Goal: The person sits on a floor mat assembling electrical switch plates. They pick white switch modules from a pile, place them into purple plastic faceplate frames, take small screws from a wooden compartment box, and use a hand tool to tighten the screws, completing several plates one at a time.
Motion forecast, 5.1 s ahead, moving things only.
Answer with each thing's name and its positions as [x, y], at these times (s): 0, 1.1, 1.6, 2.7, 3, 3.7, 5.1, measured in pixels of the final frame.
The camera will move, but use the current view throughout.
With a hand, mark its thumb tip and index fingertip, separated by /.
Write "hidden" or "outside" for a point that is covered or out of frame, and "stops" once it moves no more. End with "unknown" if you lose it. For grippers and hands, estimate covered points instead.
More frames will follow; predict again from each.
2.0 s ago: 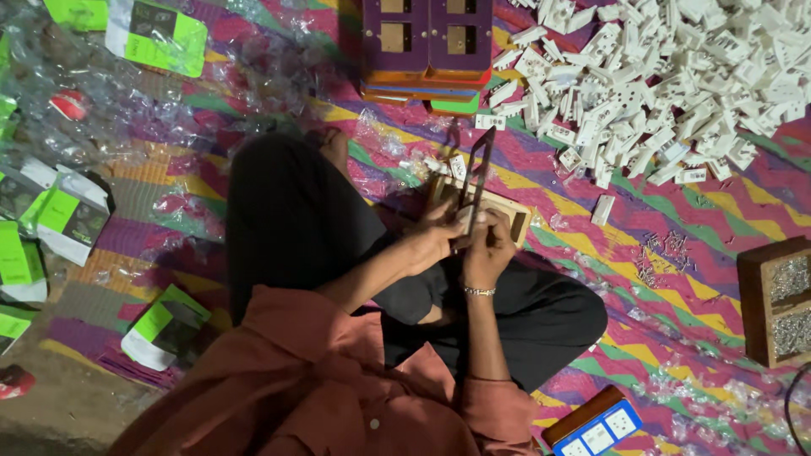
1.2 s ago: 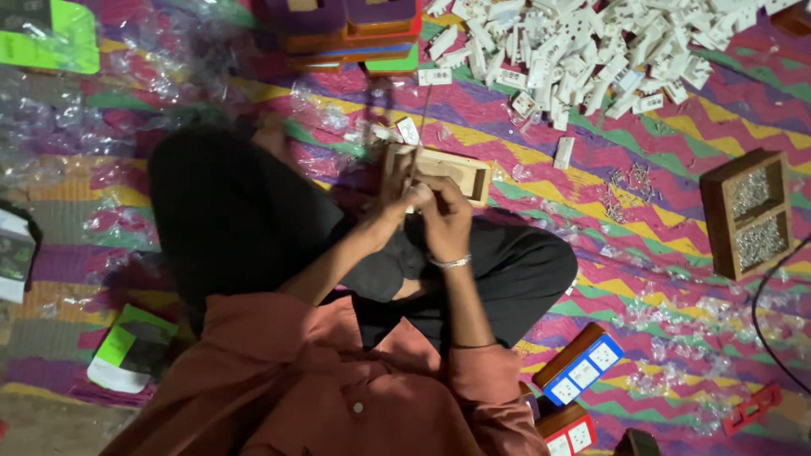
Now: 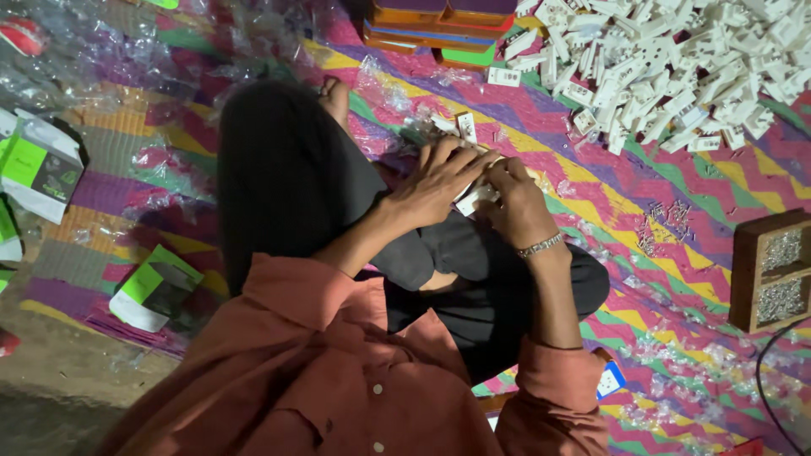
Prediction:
purple plastic faceplate: [479, 187] [467, 208] [477, 201] [466, 244] [485, 244] [478, 240] [485, 231]
white switch module: [470, 200] [472, 214] [473, 202] [456, 236] [469, 236] stops
left hand: [453, 189]/[493, 154] [460, 223]/[490, 188] [463, 215]/[463, 177] [459, 227]/[450, 208] [467, 235]/[478, 203] [449, 259]/[498, 224] [465, 244]/[483, 215]
right hand: [482, 212]/[484, 182] [660, 205]/[668, 202] [643, 224]/[651, 217] [665, 208]/[667, 216] [676, 218]/[678, 210] [520, 214]/[524, 214] [490, 244]/[487, 225]

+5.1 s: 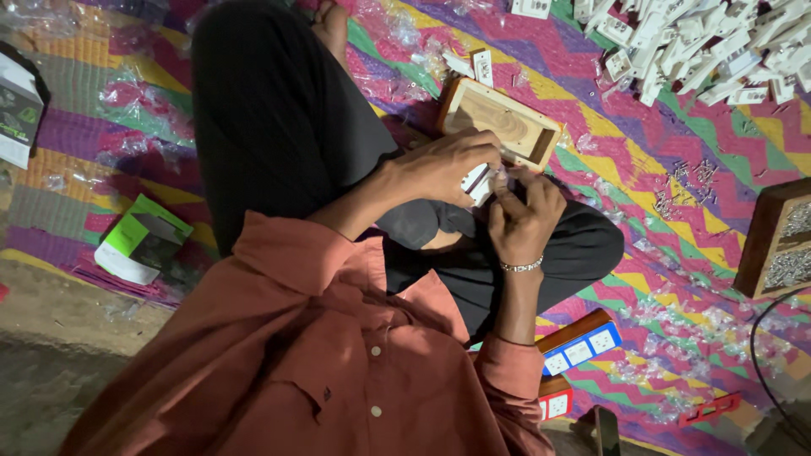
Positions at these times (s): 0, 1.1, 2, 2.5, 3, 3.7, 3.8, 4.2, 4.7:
purple plastic faceplate: [494, 187] [498, 186] [496, 198] [497, 194] [488, 202] [459, 88] [448, 76] [480, 71] [499, 94]
white switch module: [480, 187] [485, 191] [490, 195] [489, 197] [473, 190] [447, 104] [442, 95] [470, 94] [488, 113]
left hand: [471, 201]/[493, 171] [475, 198]/[500, 178] [472, 208]/[501, 178] [475, 206]/[509, 184] [449, 215]/[489, 180] [435, 120]/[445, 95] [419, 99]/[438, 88] [438, 78]/[480, 91] [463, 98]/[495, 111]
right hand: [498, 202]/[496, 181] [495, 190]/[512, 176] [504, 192]/[510, 182] [512, 186]/[515, 179] [675, 195]/[678, 192] [650, 190]/[651, 192] [654, 190]/[654, 191] [680, 170]/[681, 169] [512, 125]/[508, 128]

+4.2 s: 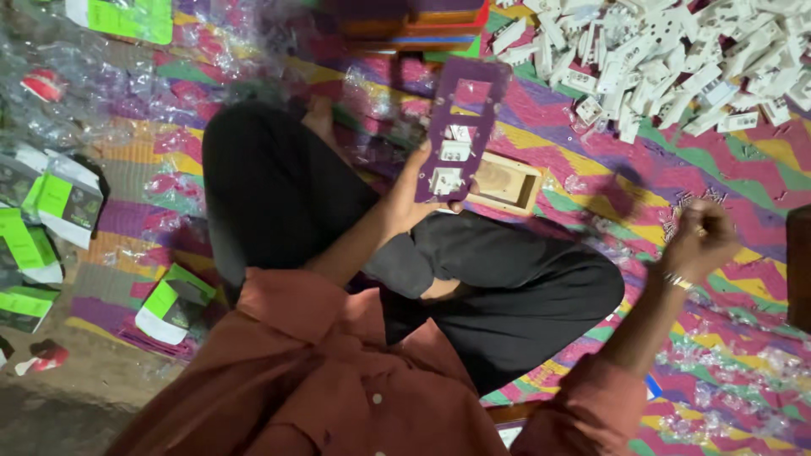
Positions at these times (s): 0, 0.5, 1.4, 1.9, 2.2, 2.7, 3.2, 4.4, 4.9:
purple plastic faceplate: [461, 130] [483, 148] [481, 142] [473, 135] [474, 137] [468, 141] [435, 128] [490, 184] [500, 183]
white switch module: [455, 151] [475, 165] [474, 160] [469, 153] [469, 154] [463, 159] [432, 144] [471, 189] [479, 187]
left hand: [422, 141]/[465, 147] [448, 155]/[483, 163] [448, 149]/[480, 159] [440, 141]/[484, 159] [439, 142]/[482, 158] [433, 145]/[477, 164] [395, 137]/[446, 150] [471, 212]/[474, 170] [476, 214]/[481, 169]
right hand: [692, 200]/[692, 199] [499, 175]/[497, 177] [490, 176]/[494, 169] [498, 191]/[492, 176] [500, 192]/[501, 170] [522, 190]/[496, 159] [485, 181]/[460, 157] [713, 213]/[717, 216] [492, 206]/[496, 202]

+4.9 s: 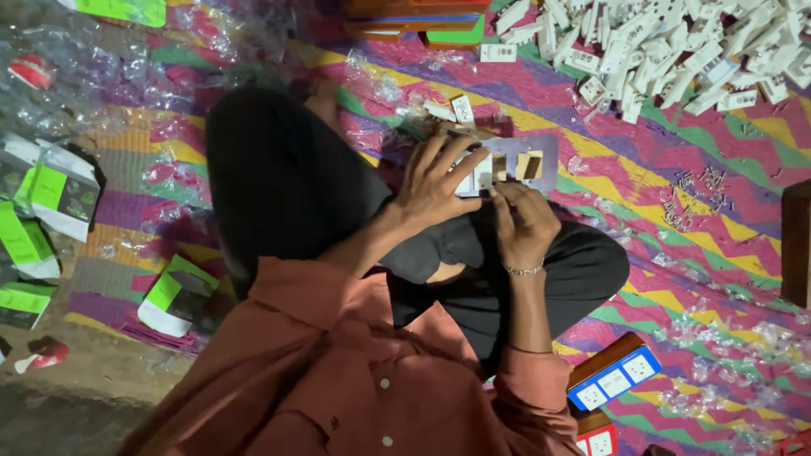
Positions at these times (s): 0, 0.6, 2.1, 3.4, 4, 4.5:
purple plastic faceplate: [503, 166] [502, 159] [473, 135] [509, 137] stops
white switch module: [483, 171] [486, 164] [464, 145] hidden hidden hidden
left hand: [479, 198]/[485, 152] [483, 193]/[486, 151] [441, 139]/[454, 135] [473, 157]/[477, 157] [477, 163]/[477, 165] [480, 162]/[482, 167]
right hand: [497, 189]/[501, 185] [487, 189]/[490, 179] [686, 191]/[695, 194] [486, 165]/[493, 163] [505, 160]/[520, 145] [505, 156]/[515, 146]

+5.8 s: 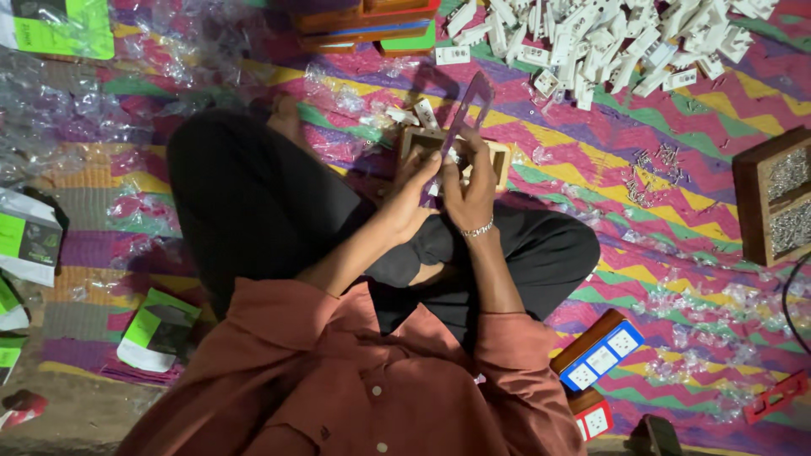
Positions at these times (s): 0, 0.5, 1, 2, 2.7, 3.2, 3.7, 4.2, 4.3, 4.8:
purple plastic faceplate: [456, 133] [470, 139] [455, 154] [463, 165] [460, 162] [448, 164] [450, 172] [450, 174] [450, 174] [458, 173]
white switch module: hidden hidden [433, 163] [450, 172] [441, 176] [432, 171] [434, 179] [434, 180] [433, 180] [443, 181]
white switch module: hidden hidden hidden [465, 166] [452, 172] [445, 167] [445, 174] [444, 176] [443, 176] [455, 177]
left hand: [435, 159]/[440, 158] [452, 176]/[447, 152] [434, 191]/[439, 122] [437, 192]/[462, 132] [435, 208]/[459, 156] [429, 204]/[447, 166] [429, 207]/[436, 180] [443, 198]/[437, 151] [442, 198]/[434, 153] [451, 200]/[445, 163]
right hand: [450, 161]/[464, 135] [467, 156]/[471, 148] [559, 62]/[574, 52] [466, 167]/[468, 155] [488, 159]/[500, 145] [658, 164]/[665, 159] [652, 146]/[658, 139] [658, 151]/[661, 144] [660, 152]/[662, 152] [598, 151]/[599, 150]

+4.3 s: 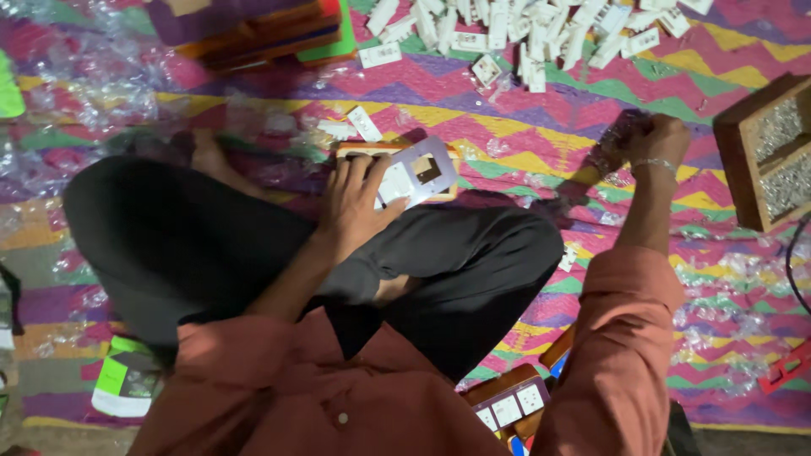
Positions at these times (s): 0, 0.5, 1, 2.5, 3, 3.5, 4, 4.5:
purple plastic faceplate: [408, 177] [417, 175] [419, 174] [412, 179] [373, 134] [400, 144] [402, 144] [407, 146]
white switch module: [390, 186] [403, 185] [411, 183] [394, 188] [374, 153] [398, 163] [402, 162] [406, 162]
white switch module: [400, 180] [414, 179] [421, 178] [406, 183] [378, 136] [402, 148] [406, 146] [409, 148]
left hand: [403, 203]/[388, 158] [414, 203]/[401, 166] [420, 198]/[406, 166] [398, 210]/[401, 164] [357, 156]/[387, 148] [378, 155]/[415, 156] [380, 151]/[419, 155] [385, 155]/[423, 154]
right hand: [639, 120]/[642, 119] [563, 132]/[564, 130] [430, 166]/[429, 159] [619, 142]/[618, 137] [618, 126]/[628, 129] [431, 160]/[428, 158] [435, 151]/[435, 148] [433, 153]/[435, 151]

